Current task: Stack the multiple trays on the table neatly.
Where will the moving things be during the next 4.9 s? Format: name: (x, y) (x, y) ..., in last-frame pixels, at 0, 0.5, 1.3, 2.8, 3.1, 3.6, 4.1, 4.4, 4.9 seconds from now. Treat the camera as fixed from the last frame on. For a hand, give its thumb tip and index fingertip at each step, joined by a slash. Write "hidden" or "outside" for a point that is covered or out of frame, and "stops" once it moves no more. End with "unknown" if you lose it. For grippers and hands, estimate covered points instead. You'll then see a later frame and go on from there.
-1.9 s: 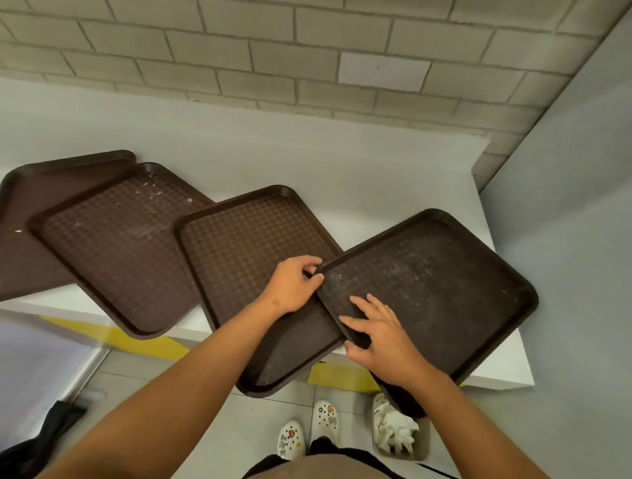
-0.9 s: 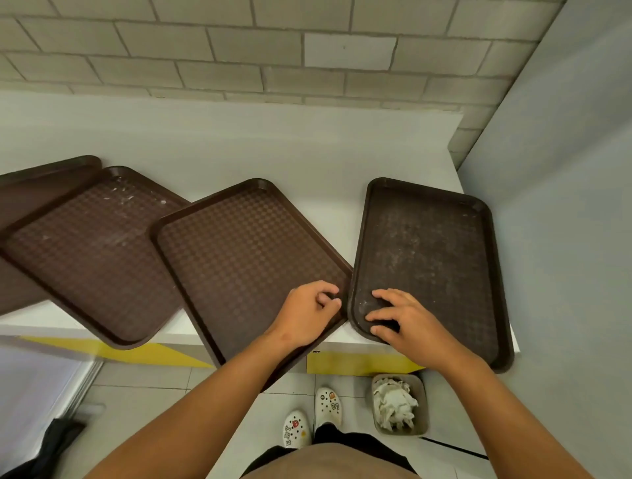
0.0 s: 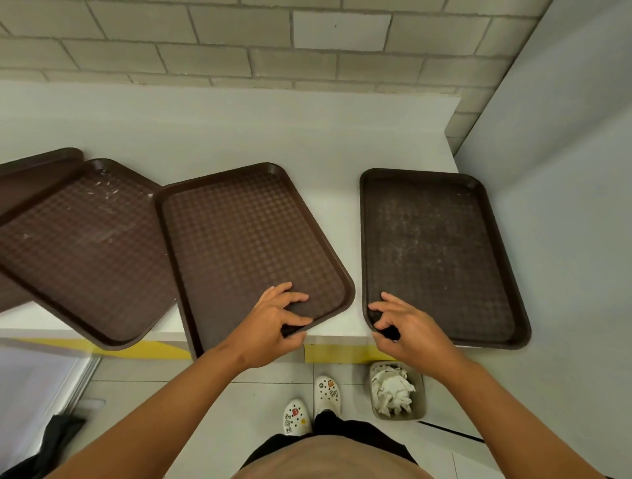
brown checkered tray: (247, 252) (256, 257) (275, 237) (288, 249) stops
brown tray with white smears: (94, 247) (94, 247) (94, 247) (98, 234) (109, 232) stops
left hand: (305, 331)/(314, 320) (260, 297)/(258, 274) (198, 244)/(197, 214) (219, 245)/(211, 230) (233, 250)/(224, 227) (315, 262)/(312, 239) (407, 266)/(391, 235) (394, 264)/(394, 238) (386, 240)/(391, 237)
right hand: (373, 337)/(380, 338) (355, 284)/(353, 274) (341, 238)/(345, 222) (354, 250)/(357, 232) (371, 250)/(373, 232) (460, 257)/(461, 241) (498, 266)/(506, 248) (490, 269)/(498, 250) (488, 270)/(495, 251)

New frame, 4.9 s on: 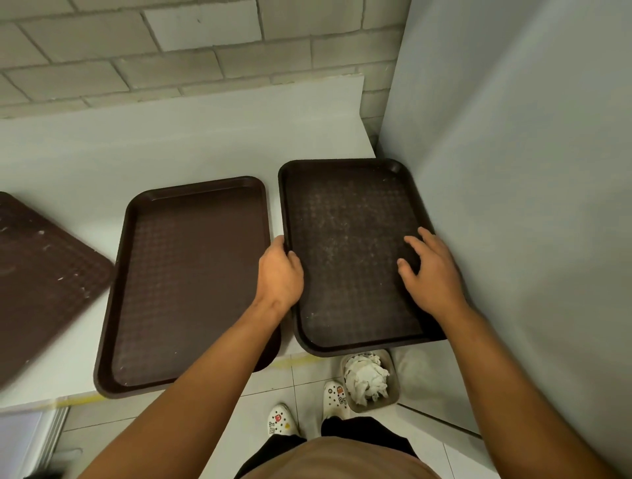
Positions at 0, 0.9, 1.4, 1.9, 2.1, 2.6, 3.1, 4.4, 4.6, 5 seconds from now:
dark scuffed tray: (357, 249) (266, 260) (220, 271) (221, 272) (225, 267) (236, 268) (238, 266) (289, 255) stops
brown tray with white smears: (30, 277) (30, 277) (30, 277) (30, 277) (30, 277) (30, 277) (30, 277) (30, 277) (36, 289) (39, 294)
left hand: (289, 249)/(296, 243) (167, 268)/(169, 250) (112, 293)/(119, 281) (107, 292)/(108, 280) (107, 289)/(108, 275) (114, 291)/(109, 269) (115, 289)/(108, 268) outside outside outside
right hand: (402, 260)/(408, 238) (334, 241)/(341, 250) (264, 255)/(274, 248) (256, 256)/(266, 250) (255, 253)/(267, 242) (262, 258)/(275, 246) (260, 258)/(274, 249) (57, 255)/(60, 241) (46, 255)/(55, 240) (53, 250)/(69, 246)

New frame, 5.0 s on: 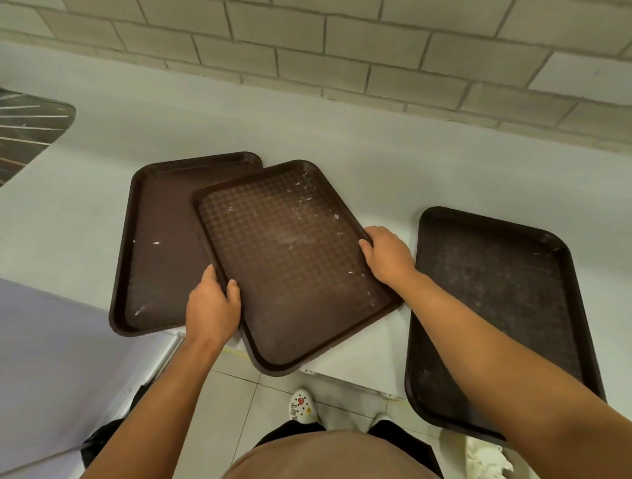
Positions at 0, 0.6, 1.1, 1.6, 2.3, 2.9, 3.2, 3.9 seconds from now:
brown tray with white smears: (291, 259) (330, 264) (435, 286) (514, 312) (507, 320) (490, 309) (479, 293) (474, 290)
left hand: (232, 279)/(228, 277) (258, 276)/(256, 263) (354, 279)/(348, 253) (436, 292)/(420, 265) (428, 298)/(413, 275) (414, 302)/(407, 276) (405, 287)/(395, 259) (370, 300)/(369, 286)
right hand: (361, 238)/(362, 235) (411, 246)/(411, 244) (530, 290)/(529, 286) (617, 338)/(611, 333) (597, 361)/(598, 352) (573, 347)/(585, 323) (558, 328)/(569, 304) (525, 319)/(527, 300)

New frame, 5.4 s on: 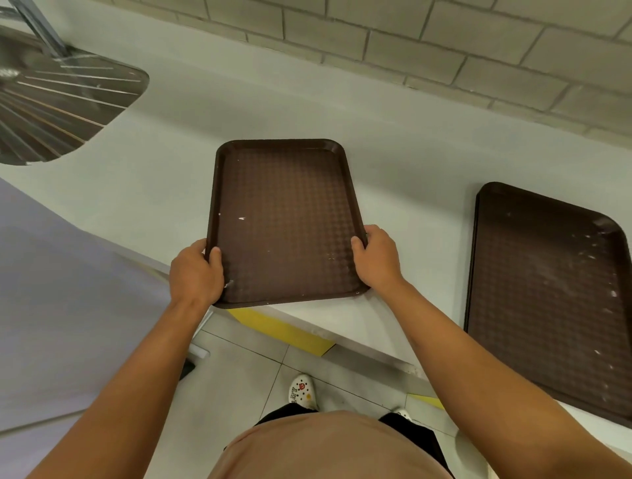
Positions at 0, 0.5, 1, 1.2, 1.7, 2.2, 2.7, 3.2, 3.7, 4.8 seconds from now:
brown tray with white speck: (285, 219) (356, 221) (503, 238) (547, 257) (575, 289) (572, 295) (568, 291) (560, 283) (564, 281) (581, 281)
left hand: (214, 247)/(214, 246) (272, 247)/(284, 245) (409, 254)/(418, 248) (454, 265)/(457, 254) (489, 290)/(485, 278) (488, 296)/(479, 277) (483, 292)/(474, 268) (478, 286)/(471, 268) (480, 225)/(477, 208) (472, 264)/(467, 258)
right hand: (355, 234)/(358, 231) (437, 257)/(435, 251) (589, 292)/(585, 283) outside/(630, 303) outside outside outside outside (493, 311)/(496, 289) (542, 347)/(532, 325)

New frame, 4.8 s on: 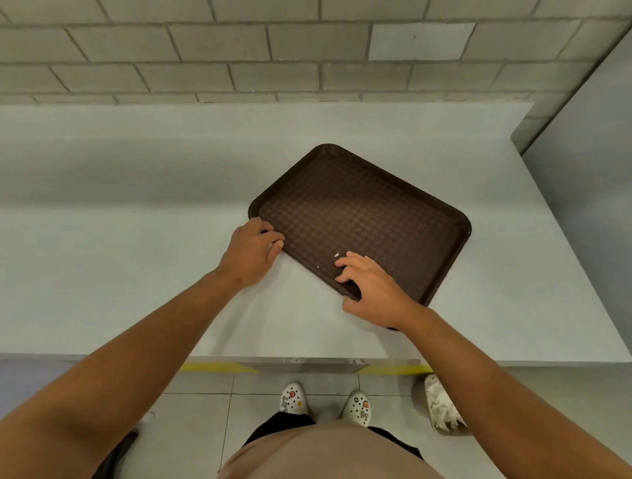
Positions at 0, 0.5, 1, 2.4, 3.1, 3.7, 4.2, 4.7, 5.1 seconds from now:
brown tray with white speck: (362, 227) (362, 233) (365, 249) (367, 240) (442, 242) (484, 247) (488, 248) (491, 245) (493, 232)
left hand: (278, 244)/(279, 239) (290, 286)/(292, 276) (294, 303)/(297, 294) (302, 262)/(286, 240) (378, 267)/(357, 244) (416, 270)/(395, 246) (434, 281)/(413, 257) (466, 295)/(436, 263) (463, 277)/(439, 249)
right hand: (343, 297)/(335, 279) (383, 308)/(372, 300) (404, 313)/(392, 286) (431, 260)/(454, 237) (510, 262)/(526, 239) (557, 270)/(568, 249) (552, 287)/(551, 271) (532, 296)/(529, 273) (531, 279)/(527, 259)

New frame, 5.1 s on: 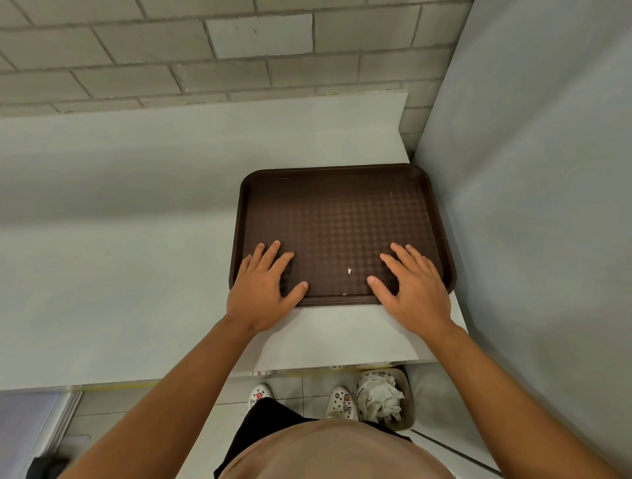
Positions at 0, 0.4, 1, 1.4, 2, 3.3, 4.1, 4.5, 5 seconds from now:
brown tray with white speck: (340, 231) (340, 233) (339, 208) (337, 193) (334, 176) (334, 166) stops
left hand: (305, 281)/(291, 252) (307, 304)/(297, 270) (308, 270)/(299, 243) (308, 252)/(299, 227) (309, 230)/(300, 208) (307, 218)/(300, 199) (298, 219)/(292, 202) (289, 215)/(271, 194) (284, 215)/(255, 191)
right hand: (373, 278)/(383, 256) (365, 303)/(373, 265) (362, 266)/(370, 239) (360, 248)/(368, 222) (359, 227)/(366, 203) (357, 213)/(364, 192) (353, 215)/(359, 195) (377, 209)/(397, 185) (377, 212)/(419, 185)

